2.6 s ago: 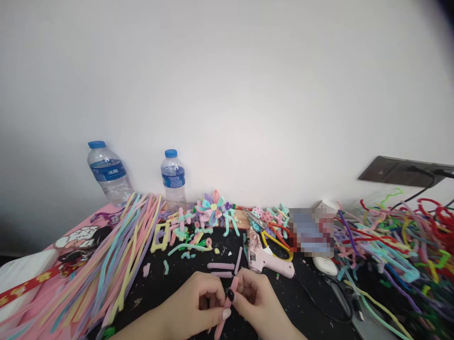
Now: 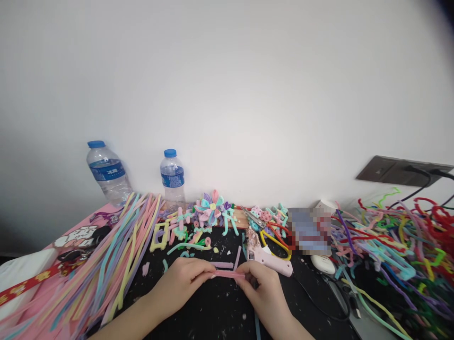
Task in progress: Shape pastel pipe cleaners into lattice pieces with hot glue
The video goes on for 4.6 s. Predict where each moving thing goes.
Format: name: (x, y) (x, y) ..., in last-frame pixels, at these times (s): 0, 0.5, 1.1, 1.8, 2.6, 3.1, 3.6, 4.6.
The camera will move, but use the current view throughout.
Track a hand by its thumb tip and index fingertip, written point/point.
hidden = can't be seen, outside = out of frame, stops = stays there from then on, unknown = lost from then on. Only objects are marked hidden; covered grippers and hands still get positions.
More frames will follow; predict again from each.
folded pink pipe cleaner strip: (227, 274) (220, 279) (218, 286) stops
long purple pipe cleaner: (136, 265) (136, 265) (136, 265) (135, 269) (133, 272) (147, 263) (175, 254) (222, 289)
left hand: (211, 272)/(218, 277) (208, 279)/(206, 286) (203, 292)/(201, 290) (183, 235)/(184, 238) (152, 235)/(148, 237) (161, 226)/(155, 235) (176, 218)/(175, 231) (216, 259)/(209, 267)
right hand: (237, 275)/(236, 277) (238, 279)/(233, 281) (237, 287)/(232, 286) (249, 265)/(251, 280) (248, 265)/(252, 285) (249, 265)/(253, 283) (248, 269)/(250, 283) (228, 299)/(237, 309)

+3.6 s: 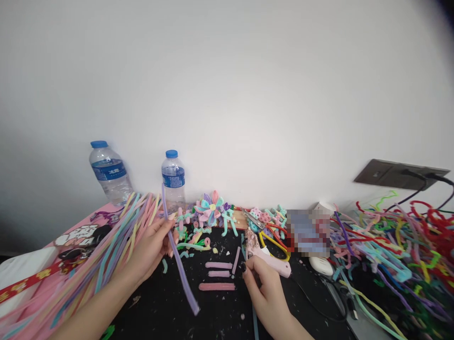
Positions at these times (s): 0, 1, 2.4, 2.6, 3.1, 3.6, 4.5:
long purple pipe cleaner: (175, 253) (222, 288) (238, 294) (237, 296) (236, 298) (255, 287) (287, 277)
left hand: (176, 217)/(176, 231) (216, 258)/(208, 267) (222, 279)/(219, 290) (222, 278)/(218, 292) (222, 274)/(216, 286) (206, 254)/(210, 270) (189, 238)/(187, 245)
right hand: (247, 269)/(249, 283) (227, 298)/(236, 309) (228, 289)/(229, 304) (228, 291)/(229, 306) (226, 296)/(228, 307) (242, 274)/(247, 301) (266, 252)/(260, 267)

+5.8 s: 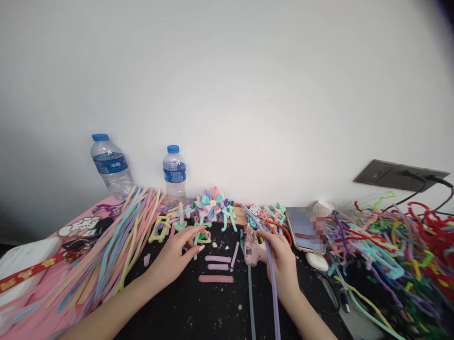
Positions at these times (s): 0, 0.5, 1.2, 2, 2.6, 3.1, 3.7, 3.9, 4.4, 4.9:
long purple pipe cleaner: (272, 268) (276, 269) (273, 258) (273, 262) (231, 289) (226, 292) (226, 293) (226, 294) (237, 285) (276, 256)
mint green pipe cleaner piece: (195, 246) (196, 243) (213, 252) (197, 226) hidden hidden hidden hidden hidden hidden
left hand: (199, 243)/(206, 227) (199, 245)/(208, 226) (199, 274)/(224, 247) (198, 241)/(202, 232) (216, 260)/(221, 268) (215, 260)/(218, 268) (213, 259)/(216, 272) (213, 259)/(213, 274) (182, 237)/(181, 236) (173, 240)/(177, 236)
right hand: (271, 246)/(258, 233) (279, 236)/(272, 227) (276, 236)/(271, 223) (261, 248)/(252, 243) (225, 287)/(225, 291) (224, 288)/(223, 292) (222, 290)/(221, 297) (222, 292)/(221, 299) (231, 278)/(227, 284) (269, 241)/(261, 231)

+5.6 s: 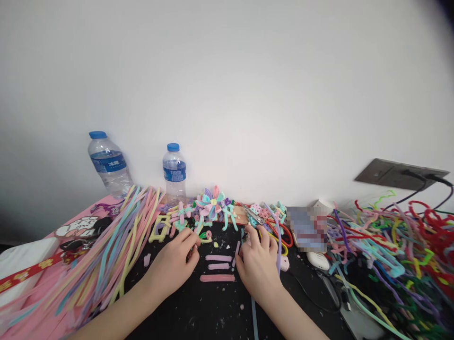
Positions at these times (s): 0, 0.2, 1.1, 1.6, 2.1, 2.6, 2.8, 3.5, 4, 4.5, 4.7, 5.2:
mint green pipe cleaner piece: (200, 227) (199, 227) (200, 228) (202, 228) (204, 230) (223, 249) (223, 253) (220, 254) (226, 268) (219, 281) stops
short lilac pipe cleaner piece: (236, 253) (235, 255) (217, 263) (218, 260) (219, 256) (221, 259) (223, 261) (216, 264) (219, 281) (215, 301) (215, 301) (217, 295)
left hand: (194, 245)/(199, 250) (194, 247)/(200, 252) (194, 248)/(201, 252) (195, 249)/(203, 253) (200, 247)/(210, 251) (217, 257)/(210, 256) (220, 261)/(217, 256) (222, 276)/(216, 268) (225, 277)/(226, 289) (225, 290)/(218, 308) (224, 298)/(219, 307) (223, 298)/(219, 304)
right hand: (241, 251)/(240, 254) (240, 250)/(238, 251) (226, 257)/(222, 265) (226, 254)/(223, 263) (227, 250)/(225, 258) (229, 259)/(227, 265) (231, 262)/(228, 267) (226, 270)/(223, 265) (227, 258)/(228, 267) (222, 271)/(221, 260) (223, 266)/(223, 262) (224, 265)/(223, 255)

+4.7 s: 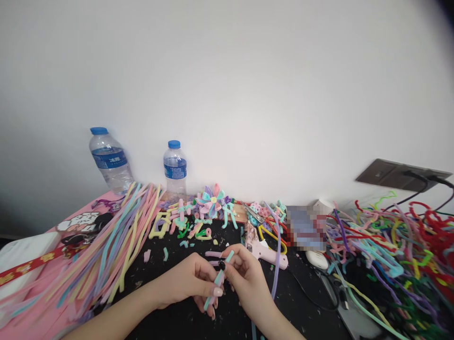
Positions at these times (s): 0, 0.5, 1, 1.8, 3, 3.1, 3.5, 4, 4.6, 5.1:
long purple pipe cleaner: (279, 248) (279, 248) (279, 248) (279, 248) (279, 248) (279, 248) (279, 256) (285, 225) (302, 256) (302, 256)
mint green pipe cleaner piece: (219, 279) (218, 281) (218, 281) (229, 259) (230, 258) (231, 257) (227, 249) (228, 251) (222, 262) (237, 234)
short lilac pipe cleaner piece: (215, 297) (216, 291) (214, 300) (217, 268) (215, 256) (216, 256) (218, 249) (219, 253) (213, 260) (208, 248)
left hand: (224, 294)/(218, 303) (222, 295)/(218, 300) (224, 296)/(217, 302) (218, 266)/(225, 260) (214, 253)/(215, 257) (213, 251)/(214, 257) (210, 244)/(212, 246) (212, 246)/(214, 248) (218, 259)/(218, 263) (206, 237)/(205, 249)
right hand: (223, 263)/(223, 259) (223, 262)/(223, 253) (223, 270)/(222, 253) (228, 253)/(233, 260) (229, 257)/(232, 260) (232, 255)/(233, 256) (283, 240)/(284, 245) (290, 226)/(287, 222) unknown

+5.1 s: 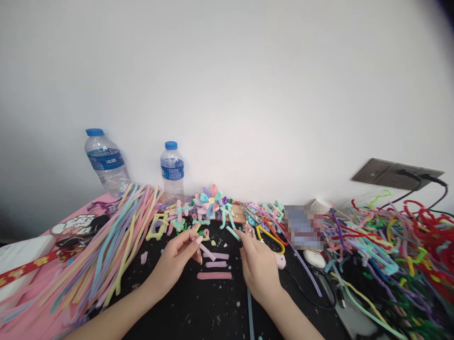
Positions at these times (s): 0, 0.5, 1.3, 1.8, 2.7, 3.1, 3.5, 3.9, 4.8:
mint green pipe cleaner piece: (234, 234) (220, 242) (228, 244) (228, 244) (228, 244) hidden hidden hidden hidden
short lilac pipe cleaner piece: (205, 249) (207, 260) (203, 252) (205, 249) (210, 248) (210, 248) (211, 252) stops
pink hot glue gun: (267, 251) (267, 251) (255, 248) (264, 241) (252, 248) stops
left hand: (203, 238)/(202, 250) (211, 246)/(202, 255) (209, 241)/(205, 250) (209, 242)/(213, 251) (211, 245)/(210, 257) (211, 246)/(210, 254) (213, 250)/(211, 261) stops
right hand: (245, 248)/(234, 232) (224, 252)/(222, 228) (264, 258)/(258, 242) (253, 248)/(252, 253) (244, 256)/(238, 259) (243, 258)/(236, 258) (242, 256)/(239, 263) (242, 254)/(240, 265) (241, 255)/(242, 266)

